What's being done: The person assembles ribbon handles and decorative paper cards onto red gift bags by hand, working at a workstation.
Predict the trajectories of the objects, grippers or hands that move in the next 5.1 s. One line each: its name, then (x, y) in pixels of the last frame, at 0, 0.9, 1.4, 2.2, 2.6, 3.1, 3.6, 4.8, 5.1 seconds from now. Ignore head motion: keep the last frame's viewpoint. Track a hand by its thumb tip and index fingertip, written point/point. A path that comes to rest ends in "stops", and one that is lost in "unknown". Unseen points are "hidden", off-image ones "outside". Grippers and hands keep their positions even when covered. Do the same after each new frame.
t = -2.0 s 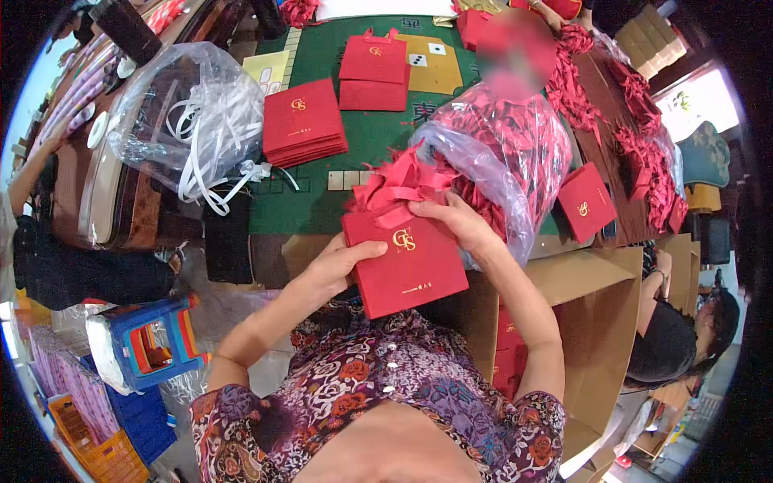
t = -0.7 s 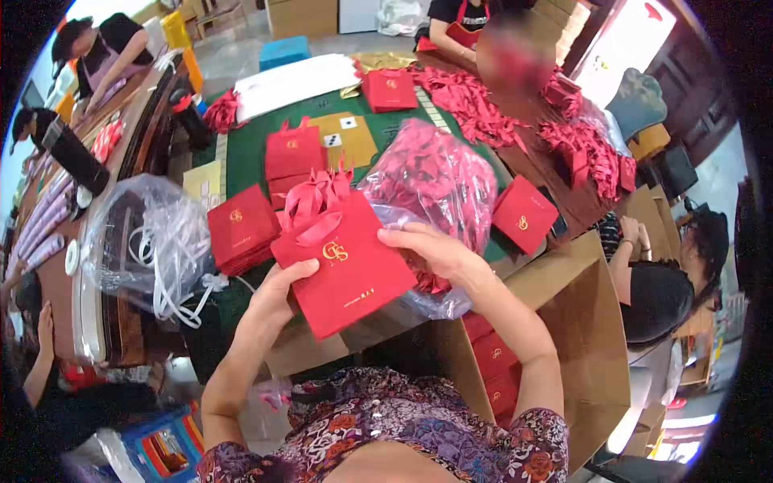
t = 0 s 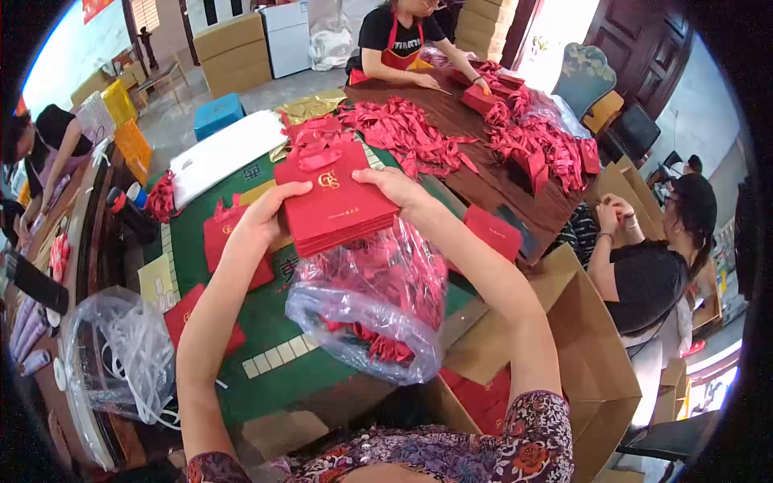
stack of red gift bags with ribbon handles: (336, 197) (405, 140) (391, 140) (376, 142) (376, 143) (374, 144) (373, 141) (361, 139) (361, 139)
left hand: (309, 184)/(317, 182) (302, 311)/(294, 295) (306, 351)/(302, 338) (305, 351)/(301, 336) (306, 350)/(302, 337) (306, 351)/(302, 335) (308, 351)/(302, 337) (307, 349)/(296, 336) (272, 376)/(261, 365)
right hand: (352, 173)/(349, 180) (419, 131)/(415, 134) (405, 133)/(403, 136) (389, 131)/(388, 134) (389, 133)/(388, 134) (386, 134)/(389, 136) (379, 132)/(384, 138) (331, 180)/(326, 176) (245, 320)/(249, 309)

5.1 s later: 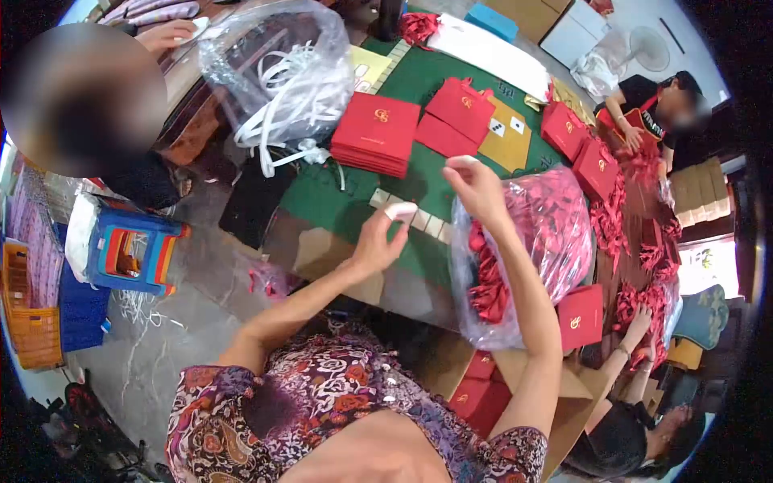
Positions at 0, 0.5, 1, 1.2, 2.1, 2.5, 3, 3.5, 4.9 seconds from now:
red gift bag with gold logo: (377, 124) (382, 126) (394, 225) stops
crumpled white tissue: (313, 152) (313, 152) (312, 148) (319, 157) (320, 170) (341, 200) hidden hidden hidden
left hand: (405, 225)/(410, 208) (315, 172)/(319, 159) (321, 167)/(323, 165) (316, 183)/(320, 175) (321, 170)/(319, 163) (327, 186)/(324, 180) (226, 296)/(216, 319) (402, 425)/(402, 433) (256, 467)/(276, 456)
right hand: (445, 170)/(450, 167) (398, 144)/(418, 146) (418, 249)/(422, 246) (410, 256)/(427, 249) (377, 225)/(389, 207) (352, 207)/(351, 197) (537, 436)/(487, 424) (411, 479)/(405, 473) (433, 456)/(414, 453)

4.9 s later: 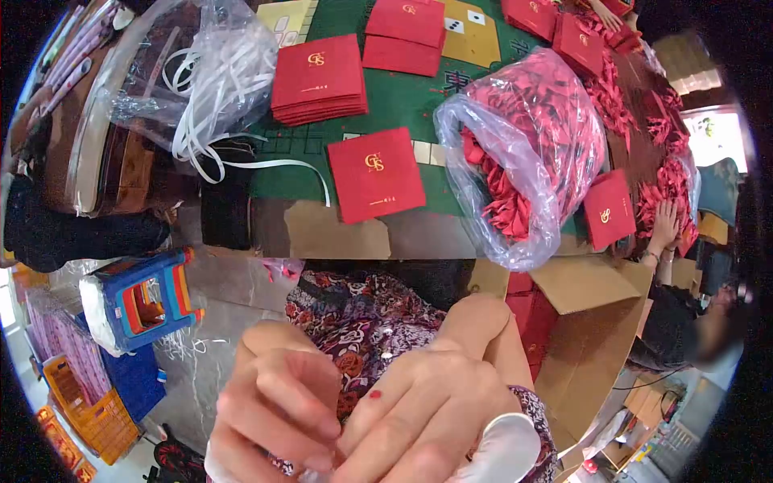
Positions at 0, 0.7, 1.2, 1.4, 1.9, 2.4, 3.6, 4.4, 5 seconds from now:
red gift bag with gold logo: (376, 174) (376, 174) (376, 174) (376, 174) (376, 174) (376, 174) (393, 196) stops
crumpled white tissue: hidden (364, 459) (367, 465) (350, 252) (265, 127) (265, 116) (265, 124) stops
red ribbon: hidden hidden hidden hidden hidden hidden (443, 193) (418, 188) (423, 156)
left hand: outside (321, 481)/outside outside (338, 274)/(321, 242) (264, 137)/(262, 127) (272, 134)/(266, 126) (387, 234)/(388, 159) (369, 180)/(377, 172) (393, 196)/(398, 186)
right hand: outside (481, 466)/(481, 451) (441, 470)/(428, 461) (359, 263)/(376, 247) (415, 211)/(414, 195) (491, 195)/(505, 168) (454, 198)/(455, 186) (423, 225)/(426, 212) (458, 198)/(458, 188)

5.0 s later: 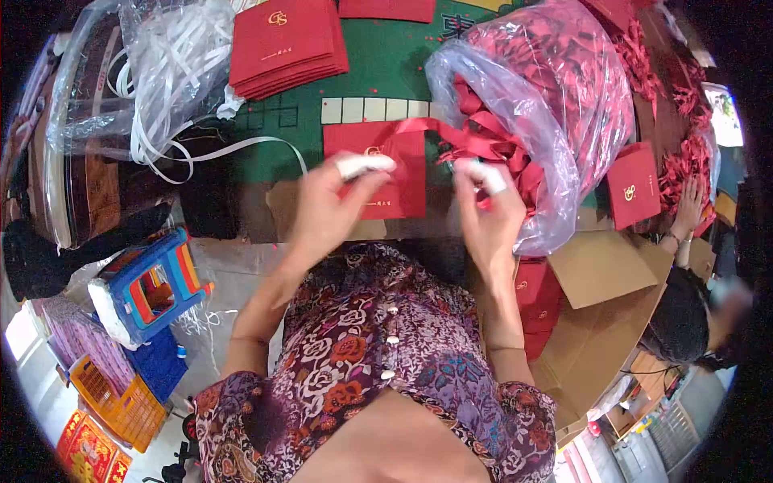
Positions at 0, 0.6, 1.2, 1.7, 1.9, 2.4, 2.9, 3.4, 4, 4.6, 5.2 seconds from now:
red gift bag with gold logo: (374, 169) (381, 169) (384, 172) (387, 173) (390, 176) (385, 189) (387, 197) (368, 192) (378, 175) (370, 169) (370, 169)
red ribbon: (417, 124) (429, 165) (404, 137) (406, 138) (408, 138) (435, 198) (417, 147) (402, 170) (419, 182) (404, 180) (391, 168)
left hand: (380, 177)/(386, 164) (383, 149)/(376, 118) (385, 149)/(381, 126) (390, 156)/(389, 136) (394, 156)/(392, 138) (403, 175)/(404, 163) (407, 190)/(405, 179) (377, 160)/(367, 149) (383, 132)/(381, 118) (399, 191)/(399, 180) (373, 188)/(391, 196)
right hand: (461, 176)/(462, 164) (467, 194)/(460, 183) (410, 143)/(414, 135) (409, 149)/(419, 137) (417, 154)/(422, 142) (427, 155)/(433, 151) (419, 122)/(420, 126) (453, 153)/(453, 132) (428, 180)/(437, 189) (397, 140)/(406, 149) (387, 202)/(382, 186)

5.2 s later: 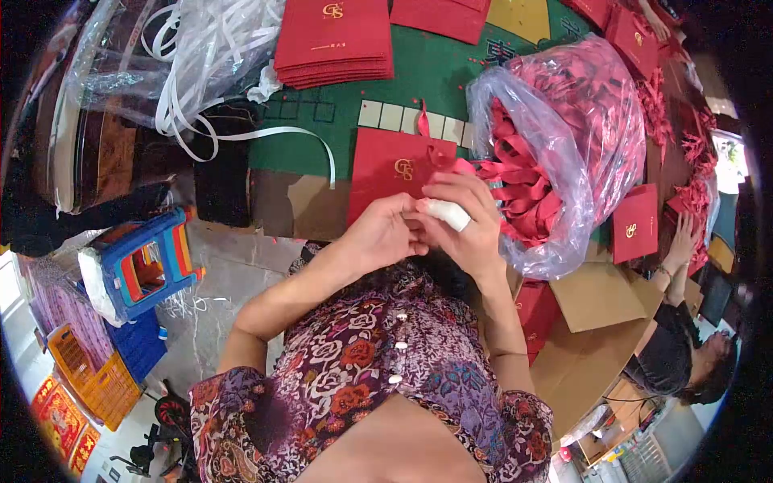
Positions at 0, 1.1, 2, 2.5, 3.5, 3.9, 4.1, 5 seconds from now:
red gift bag with gold logo: (401, 176) (402, 187) (423, 189) (422, 204) (413, 211) (420, 206) (421, 206) (427, 200)
red ribbon: (429, 181) (403, 153) (411, 162) (430, 226) (421, 224) (428, 219) (431, 223) (463, 135)
left hand: (405, 198)/(424, 208) (385, 151)/(388, 139) (402, 163)/(397, 149) (413, 186)/(411, 175) (420, 141)/(407, 133) (437, 146)/(432, 143) (441, 150)/(439, 149) (404, 223)/(411, 178)
right hand: (421, 213)/(423, 198) (403, 159)/(408, 151) (417, 165)/(421, 156) (424, 166)/(425, 163) (446, 165)/(454, 154) (451, 145)/(450, 143) (454, 150)/(450, 144) (490, 97)/(480, 98)

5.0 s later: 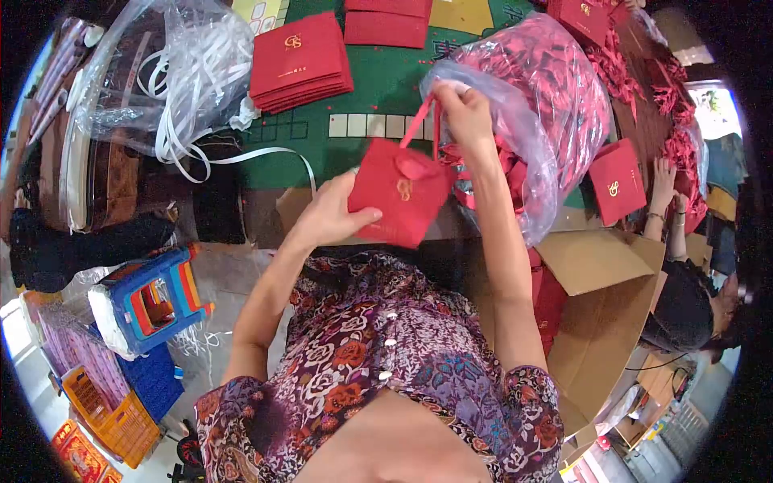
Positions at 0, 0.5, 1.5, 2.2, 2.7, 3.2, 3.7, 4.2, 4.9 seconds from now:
red gift bag with gold logo: (400, 193) (333, 167) (395, 203) (398, 204) (395, 207) (383, 202) (381, 191) (375, 177) (375, 177)
red ribbon: (418, 126) (379, 121) (401, 135) (398, 139) (401, 144) (406, 145) (383, 131) (369, 126) (369, 126)
red ribbon: hidden hidden (424, 183) (416, 171) (423, 177) (427, 191) (429, 167) (412, 162) (387, 171)
left hand: (378, 214)/(379, 173) (319, 175)/(298, 146) (395, 189)/(397, 156) (399, 180)/(403, 163) (405, 187)/(404, 174) (412, 194)/(412, 183) (400, 165)/(391, 153) (406, 185)/(400, 160) (383, 173)/(395, 165)
right hand: (433, 87)/(426, 90) (443, 122)/(442, 113) (426, 182)/(428, 176) (421, 179)/(425, 172) (433, 170)/(435, 161) (416, 174)/(415, 176) (454, 170)/(457, 159) (403, 139)/(405, 144) (392, 209)/(379, 188)

